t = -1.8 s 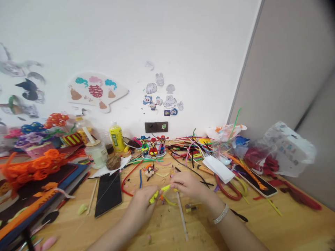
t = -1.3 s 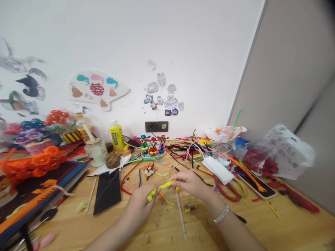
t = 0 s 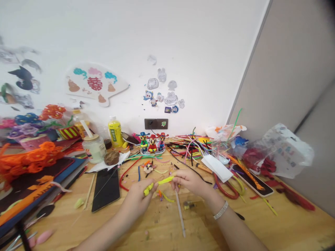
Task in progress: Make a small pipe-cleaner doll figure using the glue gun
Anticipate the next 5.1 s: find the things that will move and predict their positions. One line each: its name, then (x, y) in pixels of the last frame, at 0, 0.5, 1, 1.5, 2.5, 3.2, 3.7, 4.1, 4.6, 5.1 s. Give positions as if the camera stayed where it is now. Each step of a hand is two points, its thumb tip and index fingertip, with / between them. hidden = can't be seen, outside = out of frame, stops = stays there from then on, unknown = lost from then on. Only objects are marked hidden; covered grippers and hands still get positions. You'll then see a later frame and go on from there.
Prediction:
bunch of folded yellow pipe cleaners: (149, 190) (149, 190) (147, 186) (149, 186) (154, 199) (153, 191) (151, 189) (153, 192) (153, 192) (147, 187)
yellow pipe cleaner: (165, 181) (165, 181) (163, 180) (155, 201) hidden hidden hidden hidden hidden hidden
left hand: (157, 183)/(155, 193) (158, 185)/(155, 196) (159, 182)/(154, 193) (162, 184)/(158, 192) (155, 203)/(165, 199) (158, 188)/(158, 197) (161, 186)/(159, 196) (161, 188)/(160, 198) (161, 188)/(160, 198) (158, 179)/(164, 188)
right hand: (173, 179)/(174, 190) (171, 178)/(174, 186) (171, 178)/(169, 182) (163, 192)/(173, 199) (153, 201)/(153, 199) (198, 150)/(200, 147) (195, 143)/(197, 142) (196, 150)/(198, 147) (196, 149)/(197, 146) (213, 111)/(209, 110)

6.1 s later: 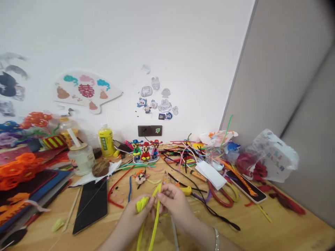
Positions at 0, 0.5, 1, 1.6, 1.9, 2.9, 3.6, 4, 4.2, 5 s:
bunch of folded yellow pipe cleaners: (142, 204) (145, 209) (147, 211) (142, 205) (142, 206) (147, 213) (144, 206) (142, 202) (147, 211) (145, 210)
yellow pipe cleaner: (157, 218) (157, 229) (154, 235) (148, 236) (156, 201) (169, 191) (164, 190) (164, 187) (163, 197) (156, 205)
left hand: (158, 197)/(154, 209) (158, 200)/(158, 215) (150, 212)/(152, 217) (157, 199)/(153, 214) (156, 199)/(150, 217) (164, 207)/(161, 219) (159, 202)/(156, 215) (156, 198)/(152, 211) (159, 207)/(155, 221) (158, 201)/(157, 213)
right hand: (159, 192)/(160, 194) (155, 197)/(160, 201) (160, 191)/(157, 203) (161, 190)/(160, 201) (172, 180)/(172, 187) (181, 171)/(181, 176) (178, 174)/(175, 178) (178, 173)/(174, 176) (169, 180)/(167, 187) (162, 189)/(160, 196)

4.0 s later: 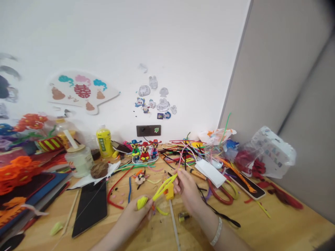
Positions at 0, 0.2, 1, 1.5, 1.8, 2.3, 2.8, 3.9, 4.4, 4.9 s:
bunch of folded yellow pipe cleaners: (142, 203) (147, 211) (145, 210) (147, 212) (147, 213) (153, 222) (142, 208) (140, 207) (139, 206) (139, 203)
yellow pipe cleaner: (164, 187) (163, 197) (156, 205) (158, 202) (159, 200) (167, 196) (168, 189) (168, 186) (169, 187) (160, 203)
left hand: (156, 198)/(152, 211) (159, 207)/(155, 221) (158, 201)/(157, 213) (160, 205)/(161, 214) (160, 205)/(161, 214) (155, 222)/(161, 223) (158, 201)/(161, 212) (154, 195)/(155, 210) (154, 198)/(153, 213) (156, 199)/(153, 199)
right hand: (178, 172)/(174, 176) (168, 180)/(167, 186) (161, 189)/(160, 196) (160, 191)/(160, 194) (161, 189)/(163, 194) (174, 177)/(175, 185) (181, 172)/(183, 176) (185, 170)/(186, 176) (186, 168)/(186, 170) (159, 203)/(162, 206)

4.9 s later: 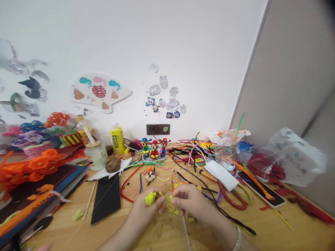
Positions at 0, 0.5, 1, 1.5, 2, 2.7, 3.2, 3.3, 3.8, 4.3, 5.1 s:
bunch of folded yellow pipe cleaners: (150, 199) (155, 208) (158, 207) (154, 201) (156, 204) (155, 204) (155, 204) (154, 202) (156, 203) (160, 209) (160, 208)
yellow pipe cleaner: (171, 201) (168, 209) (169, 206) (171, 204) (171, 203) (172, 202) (172, 203) (172, 200) (155, 224) hidden hidden
left hand: (167, 196)/(164, 196) (171, 211)/(163, 210) (169, 204)/(166, 210) (167, 198)/(163, 194) (168, 201)/(166, 210) (171, 199)/(163, 216) (171, 199)/(162, 216) (170, 198)/(162, 215) (169, 196)/(168, 216) (170, 204)/(173, 203) (175, 207)/(165, 218)
right hand: (170, 201)/(173, 204) (168, 211)/(172, 211) (167, 215)/(167, 216) (165, 213)/(164, 196) (167, 206)/(169, 211) (175, 201)/(176, 204) (176, 200)/(182, 208) (177, 198)/(180, 206) (169, 213)/(170, 220) (162, 215)/(158, 205) (201, 162)/(200, 165)

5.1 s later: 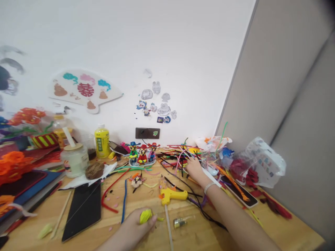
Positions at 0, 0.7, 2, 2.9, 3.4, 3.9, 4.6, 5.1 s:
bunch of folded yellow pipe cleaners: (146, 216) (140, 214) (117, 194) (141, 212) (140, 212) (140, 211) (136, 209) (135, 210)
green pipe cleaner: hidden (198, 143) (146, 218) (158, 243) (163, 241) (161, 237) (162, 237) (159, 240)
left hand: (162, 213)/(151, 226) (155, 205)/(156, 216) (133, 183)/(134, 188) (155, 209)/(156, 203) (153, 209)/(154, 209) (151, 207)/(152, 210) (152, 204)/(149, 211) (153, 202)/(148, 216)
right hand: (189, 168)/(187, 170) (206, 132)/(205, 130) (169, 187)/(158, 200) (157, 200)/(153, 217) (158, 198)/(153, 217) (156, 202)/(150, 222) (156, 204)/(146, 224) (153, 208)/(146, 227)

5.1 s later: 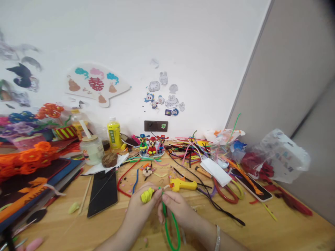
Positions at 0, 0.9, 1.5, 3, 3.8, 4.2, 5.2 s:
bunch of folded yellow pipe cleaners: (147, 195) (120, 178) (120, 179) (147, 202) (144, 194) (144, 194) (141, 192)
green pipe cleaner: (170, 223) (153, 179) (154, 178) (165, 210) (161, 203) (161, 198) (159, 201)
left hand: (164, 190)/(159, 201) (137, 170)/(136, 173) (138, 170)/(136, 173) (165, 200)/(163, 207) (161, 188)/(160, 192) (161, 190)/(158, 198) (157, 185)/(156, 194)
right hand: (164, 194)/(158, 211) (172, 184)/(171, 196) (173, 185)/(172, 194) (166, 207)/(166, 222) (165, 195)/(152, 213) (164, 195)/(160, 211) (164, 206)/(162, 220)

